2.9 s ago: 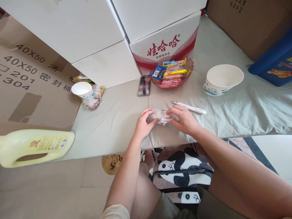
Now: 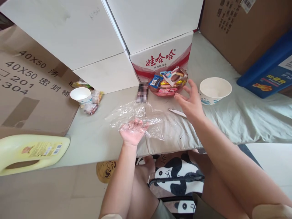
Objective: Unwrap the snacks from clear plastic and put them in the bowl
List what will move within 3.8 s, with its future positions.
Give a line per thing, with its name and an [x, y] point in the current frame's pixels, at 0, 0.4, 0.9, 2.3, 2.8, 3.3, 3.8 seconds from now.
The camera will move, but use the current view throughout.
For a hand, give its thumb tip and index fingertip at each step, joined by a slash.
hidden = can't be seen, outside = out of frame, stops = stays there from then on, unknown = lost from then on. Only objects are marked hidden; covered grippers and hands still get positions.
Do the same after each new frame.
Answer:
clear plastic wrap: [136, 120] [146, 128] [159, 128] [163, 134] [159, 134] [163, 132] [160, 133]
left hand: [129, 121]/[132, 130] [132, 122]/[137, 131] [132, 118]/[136, 126] [145, 125]/[144, 127] [142, 125]/[137, 120] [139, 124]/[134, 115] [138, 124]/[135, 117]
right hand: [175, 96]/[185, 80] [168, 118]/[168, 109] [174, 112]/[176, 110] [180, 121]/[178, 122] [177, 121]/[178, 122] [182, 117]/[183, 109] [186, 129]/[177, 123]

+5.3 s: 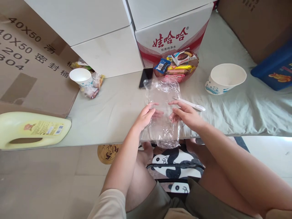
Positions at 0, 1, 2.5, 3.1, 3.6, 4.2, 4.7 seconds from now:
clear plastic wrap: [164, 113] [162, 117] [166, 110] [171, 107] [188, 97] hidden hidden
left hand: [158, 108]/[158, 105] [155, 110]/[147, 99] [158, 111]/[154, 104] [177, 114]/[174, 107] [170, 108]/[166, 104] [164, 107]/[164, 108] [142, 118]/[146, 120]
right hand: [169, 109]/[167, 105] [170, 108]/[174, 96] [174, 110]/[177, 99] [172, 113]/[175, 114] [190, 101]/[196, 103] [206, 84]/[211, 86] [123, 101]/[120, 98]

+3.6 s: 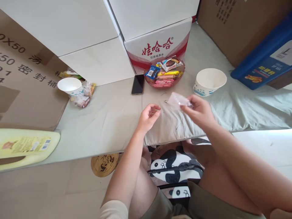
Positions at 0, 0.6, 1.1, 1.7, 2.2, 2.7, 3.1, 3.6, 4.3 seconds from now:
clear plastic wrap: [81, 100] [81, 100] [81, 100] [95, 114] [162, 111] [157, 108] [154, 109] [159, 111] [157, 111]
red-brown snack packets: [83, 102] [83, 102] [83, 102] [97, 114] [163, 111] [156, 108] [153, 109] [158, 112] [164, 115]
white pen-shaped craft knife: [182, 107] [182, 107] [182, 107] [182, 107] [182, 107] [178, 105] [177, 102] [178, 108] [192, 104]
left hand: [163, 112]/[159, 109] [157, 112]/[157, 112] [137, 124]/[141, 126] [140, 130]/[145, 129] [148, 115]/[147, 120] [157, 108]/[151, 101] [154, 113]/[151, 105] [156, 116]/[157, 108] [144, 110]/[142, 110]
right hand: [181, 105]/[186, 106] [195, 87]/[199, 89] [116, 108]/[113, 106] [102, 118]/[101, 121] [163, 125]/[159, 122] [179, 112]/[175, 107] [181, 105]/[177, 106] [183, 108]/[179, 107] [168, 118]/[163, 109]

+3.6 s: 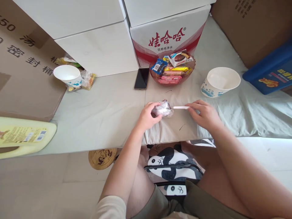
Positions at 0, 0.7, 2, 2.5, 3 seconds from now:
clear plastic wrap: [163, 109] [161, 109] [158, 131] [159, 120] [156, 125]
red-brown snack packets: [162, 110] [168, 114] [165, 119] [180, 109] [170, 68]
white pen-shaped craft knife: [183, 108] [199, 105] stops
left hand: [160, 115]/[161, 106] [148, 108]/[145, 107] [161, 115]/[161, 119] [147, 106]/[149, 109] [146, 110]/[148, 114]
right hand: [189, 108]/[184, 107] [172, 118]/[168, 108] [167, 130]/[165, 112] [177, 113]/[180, 105] [175, 68]/[178, 55]

